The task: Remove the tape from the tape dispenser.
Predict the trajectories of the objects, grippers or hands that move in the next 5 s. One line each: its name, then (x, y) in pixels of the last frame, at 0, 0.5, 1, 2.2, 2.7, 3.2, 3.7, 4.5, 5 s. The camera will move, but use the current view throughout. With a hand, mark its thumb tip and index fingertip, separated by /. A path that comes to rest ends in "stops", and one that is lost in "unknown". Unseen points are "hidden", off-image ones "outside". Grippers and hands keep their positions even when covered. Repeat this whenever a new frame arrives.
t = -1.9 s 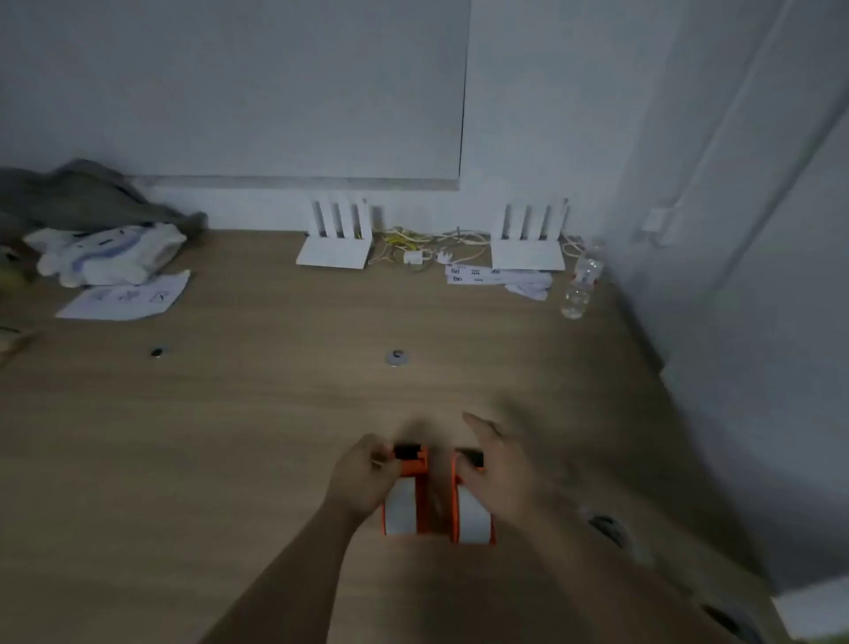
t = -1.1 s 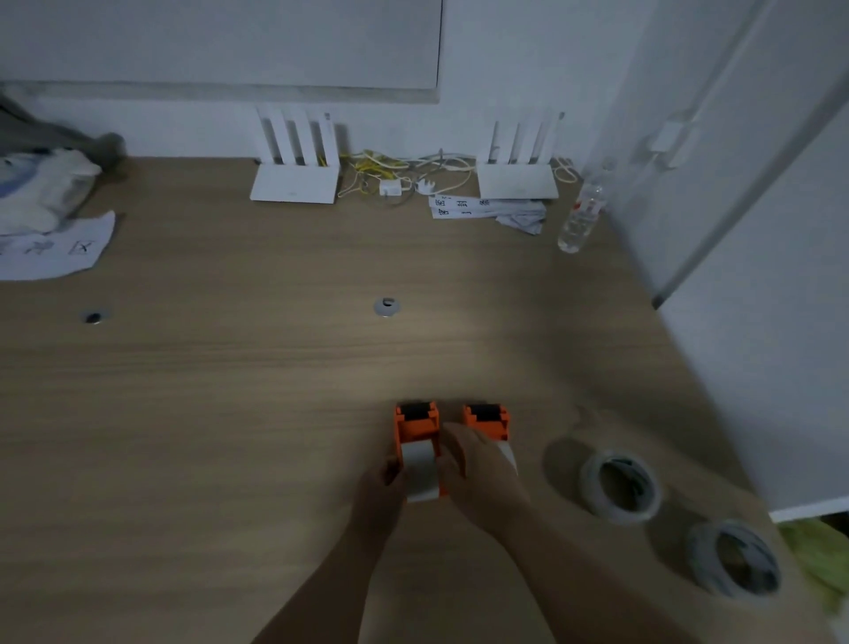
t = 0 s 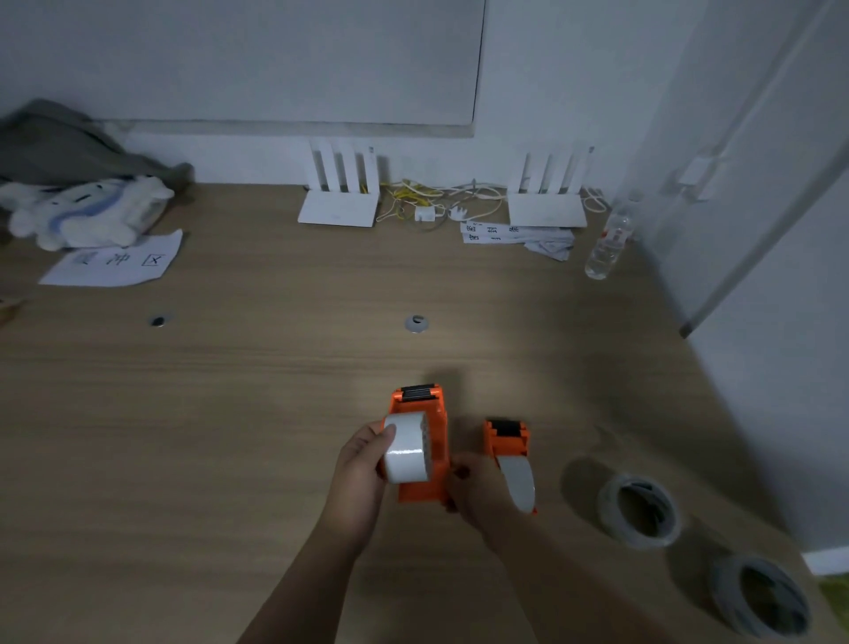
orange tape dispenser: (421, 442) (431, 426) (433, 434) (428, 429) (428, 419) (418, 427) (425, 463) (432, 463) (432, 463)
thin whitish tape roll: (407, 447) (424, 431) (438, 437) (573, 401) stops
left hand: (399, 430)/(409, 431) (418, 413)/(426, 417) (423, 417)/(436, 425) (415, 413)/(420, 419) (411, 405)/(420, 409) (410, 435)/(416, 438) (417, 479)/(416, 477) (454, 430)/(455, 421) (504, 470)/(504, 471)
right hand: (444, 475)/(432, 480) (473, 437)/(464, 441) (447, 417)/(445, 424) (565, 403)/(566, 409) (470, 418)/(465, 416) (445, 472)/(438, 484) (447, 504)/(441, 504) (496, 436)/(484, 425) (550, 456)/(543, 451)

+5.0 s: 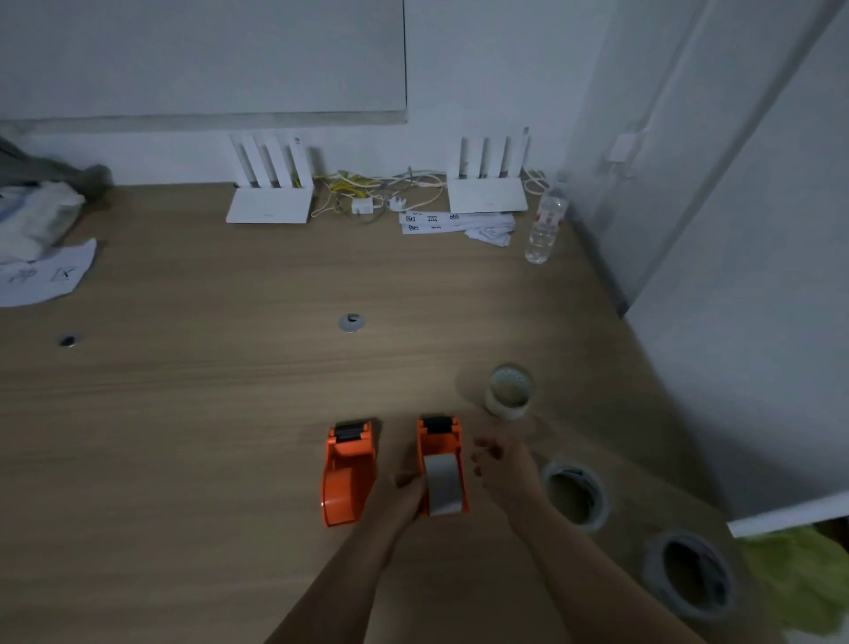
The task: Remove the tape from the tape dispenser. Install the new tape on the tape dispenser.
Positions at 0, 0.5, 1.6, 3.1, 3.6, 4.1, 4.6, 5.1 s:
orange tape dispenser: (442, 465) (444, 466) (449, 451) (454, 428) (449, 431) (435, 444) (439, 462) (439, 467)
thin whitish tape roll: (443, 483) (445, 484) (456, 455) (580, 385) stops
left hand: (426, 473)/(429, 473) (440, 481)/(445, 469) (449, 441)/(458, 435) (444, 431)/(454, 432) (439, 430)/(449, 431) (429, 450)/(437, 443) (434, 486)/(437, 470) (437, 490)/(422, 469)
right hand: (475, 453)/(467, 449) (482, 477)/(477, 468) (488, 476)/(487, 485) (581, 401)/(575, 397) (540, 403)/(534, 402) (458, 494)/(454, 504) (454, 509)/(449, 515) (463, 501)/(462, 499)

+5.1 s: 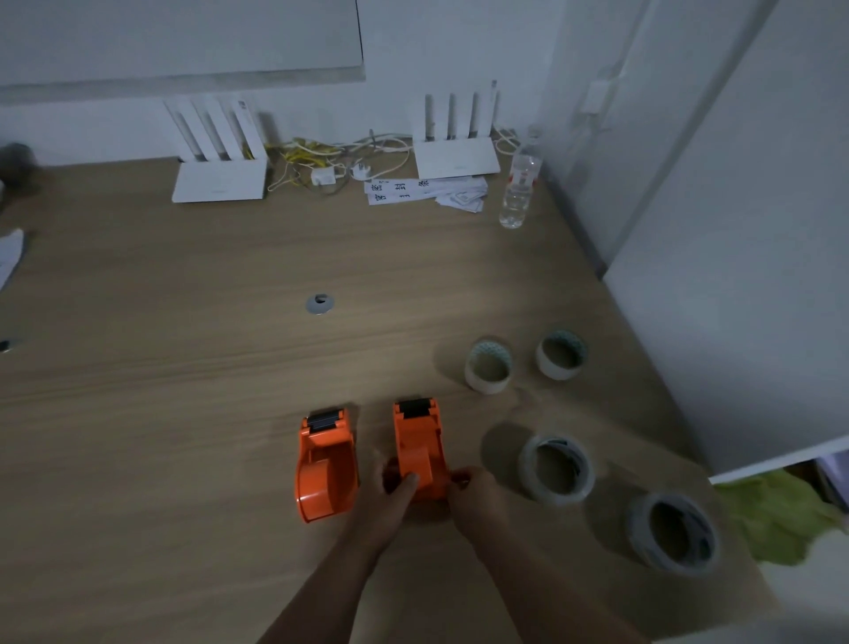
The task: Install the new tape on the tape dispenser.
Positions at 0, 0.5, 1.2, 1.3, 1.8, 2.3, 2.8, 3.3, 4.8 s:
orange tape dispenser: (325, 463) (325, 463) (325, 463) (325, 463) (325, 463) (325, 463) (325, 463) (322, 464) (315, 415)
thick clear tape roll: (556, 467) (556, 467) (559, 462) (558, 461) (571, 455) (527, 421) (367, 413) (338, 445) (312, 439)
left hand: (418, 475)/(402, 453) (455, 422)/(452, 393) (508, 455)/(511, 428) (501, 453)/(507, 429) (495, 450)/(497, 423) (439, 427)/(451, 409) (303, 450)/(309, 429) (298, 484)/(303, 486) (290, 432)/(314, 430)
right hand: (446, 482)/(446, 479) (497, 436)/(498, 422) (522, 464)/(537, 462) (521, 465)/(536, 462) (539, 459)/(554, 462) (516, 430)/(520, 433) (366, 429)/(366, 435) (334, 459)/(339, 468) (319, 450)/(286, 447)

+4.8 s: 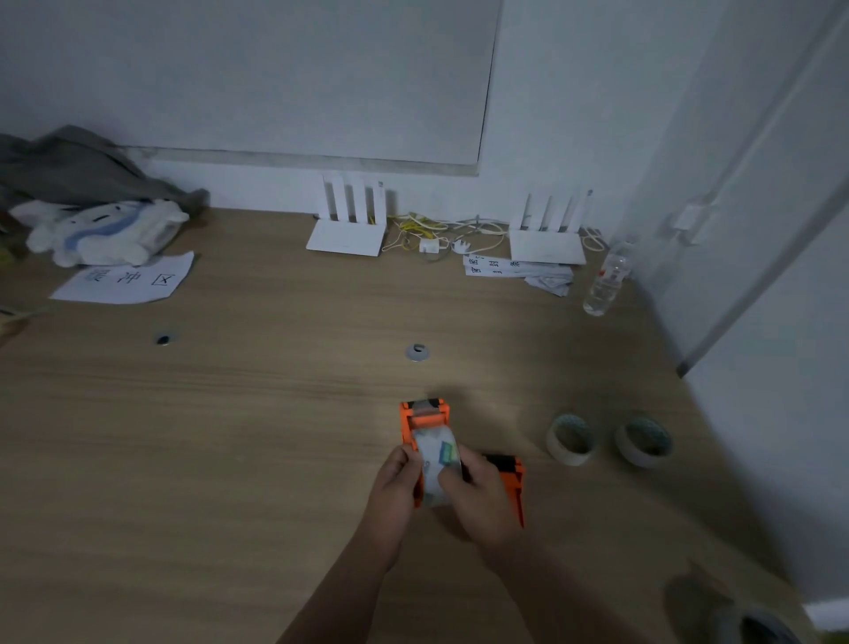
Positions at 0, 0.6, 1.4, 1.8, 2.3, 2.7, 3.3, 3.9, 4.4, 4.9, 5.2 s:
orange tape dispenser: (424, 447) (441, 448) (447, 464) (452, 461) (453, 435) (456, 430) (454, 437) (437, 432) (432, 457) (418, 501) (414, 513)
thick clear tape roll: (438, 465) (440, 468) (437, 479) (444, 474) (447, 459) (448, 462) (446, 470) (429, 462) (413, 484) (408, 523) (405, 533)
left hand: (417, 455)/(435, 458) (437, 463)/(443, 454) (444, 468)/(444, 469) (467, 495)/(451, 472) (470, 478)/(459, 458) (469, 481)/(465, 462) (468, 486)/(464, 470) (445, 470)/(440, 463) (400, 468)/(389, 476) (400, 520)/(385, 524) (398, 530)/(388, 526)
right hand: (446, 474)/(423, 465) (444, 407)/(447, 430) (447, 353)/(451, 362) (465, 329)/(465, 332) (472, 312)/(477, 319) (468, 320)/(477, 327) (456, 367)/(468, 372) (467, 413)/(433, 443) (423, 480)/(431, 480) (426, 522)/(444, 496) (426, 533)/(444, 497)

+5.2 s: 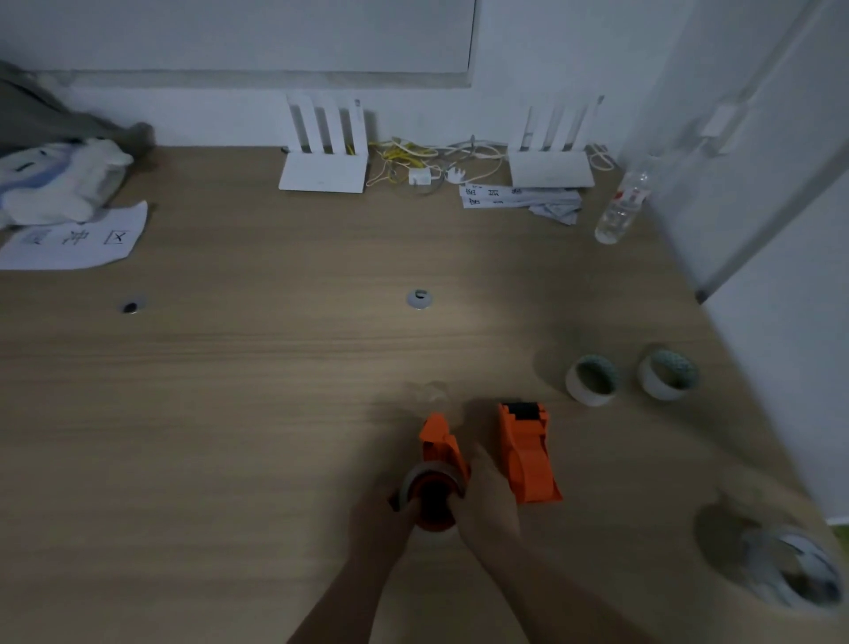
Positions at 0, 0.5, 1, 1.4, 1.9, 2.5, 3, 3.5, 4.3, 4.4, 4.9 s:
orange tape dispenser: (528, 451) (528, 451) (528, 451) (528, 451) (528, 451) (528, 451) (528, 451) (528, 455) (535, 435) (530, 429) (517, 404)
thick clear tape roll: (792, 567) (792, 567) (792, 567) (792, 567) (798, 573) (766, 533) (653, 457) (574, 443) (578, 443) (572, 438) (535, 422)
left hand: (425, 496)/(412, 490) (414, 437)/(409, 441) (612, 435)/(616, 419) (718, 487)/(728, 468) (717, 498)/(721, 486) (701, 495)/(708, 485) (581, 449)/(607, 443) (527, 465)/(534, 471) (555, 431)/(561, 439) (546, 426)/(560, 437) (520, 414)/(541, 419)
right hand: (453, 495)/(468, 456) (458, 449)/(463, 438) (625, 442)/(637, 423) (776, 508)/(790, 498) (775, 549)/(780, 568) (778, 524)/(791, 538) (679, 455)/(667, 461) (593, 439)/(578, 440) (600, 441)/(579, 431) (597, 435)/(578, 424) (561, 426)/(540, 411)

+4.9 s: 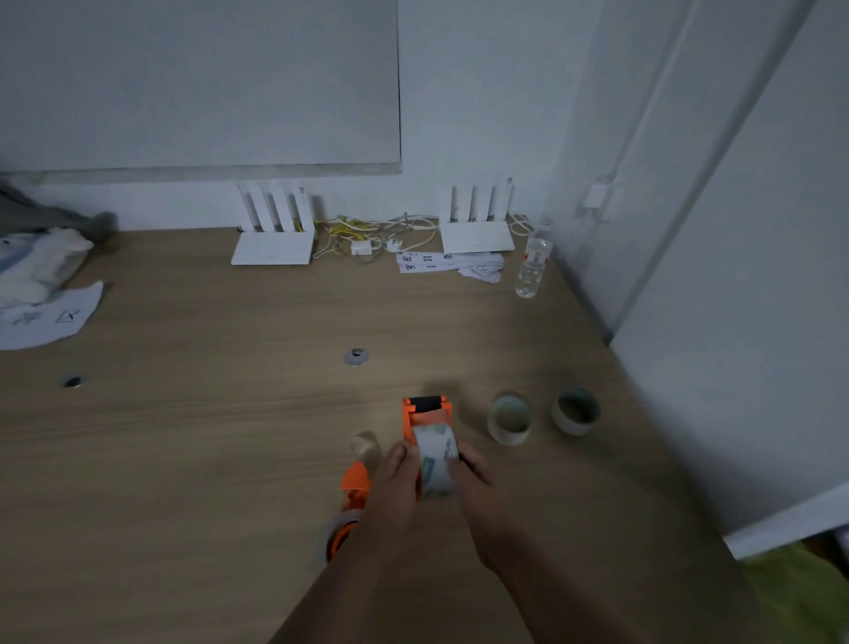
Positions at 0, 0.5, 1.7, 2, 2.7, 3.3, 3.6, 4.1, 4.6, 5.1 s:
orange tape dispenser: (427, 444) (424, 449) (435, 499) (439, 479) (436, 466) (440, 477) (442, 471) (461, 473) (459, 508) (460, 518)
thick clear tape roll: (436, 458) (429, 465) (429, 515) (434, 506) (430, 500) (430, 510) (432, 497) (446, 499) (455, 530) (457, 538)
left hand: (414, 449)/(434, 453) (424, 465)/(430, 460) (431, 500)/(399, 472) (439, 511)/(430, 505) (431, 508)/(426, 514) (422, 506)/(423, 526) (426, 487)/(431, 492) (417, 484)/(413, 482) (447, 535)/(437, 528) (450, 536)/(433, 536)
right hand: (450, 458)/(433, 446) (438, 436)/(421, 422) (444, 355)/(438, 357) (455, 339)/(453, 337) (447, 368)/(447, 368) (477, 386)/(475, 400) (469, 435)/(434, 464) (457, 488)/(461, 479) (467, 516)/(477, 502) (469, 528)/(479, 517)

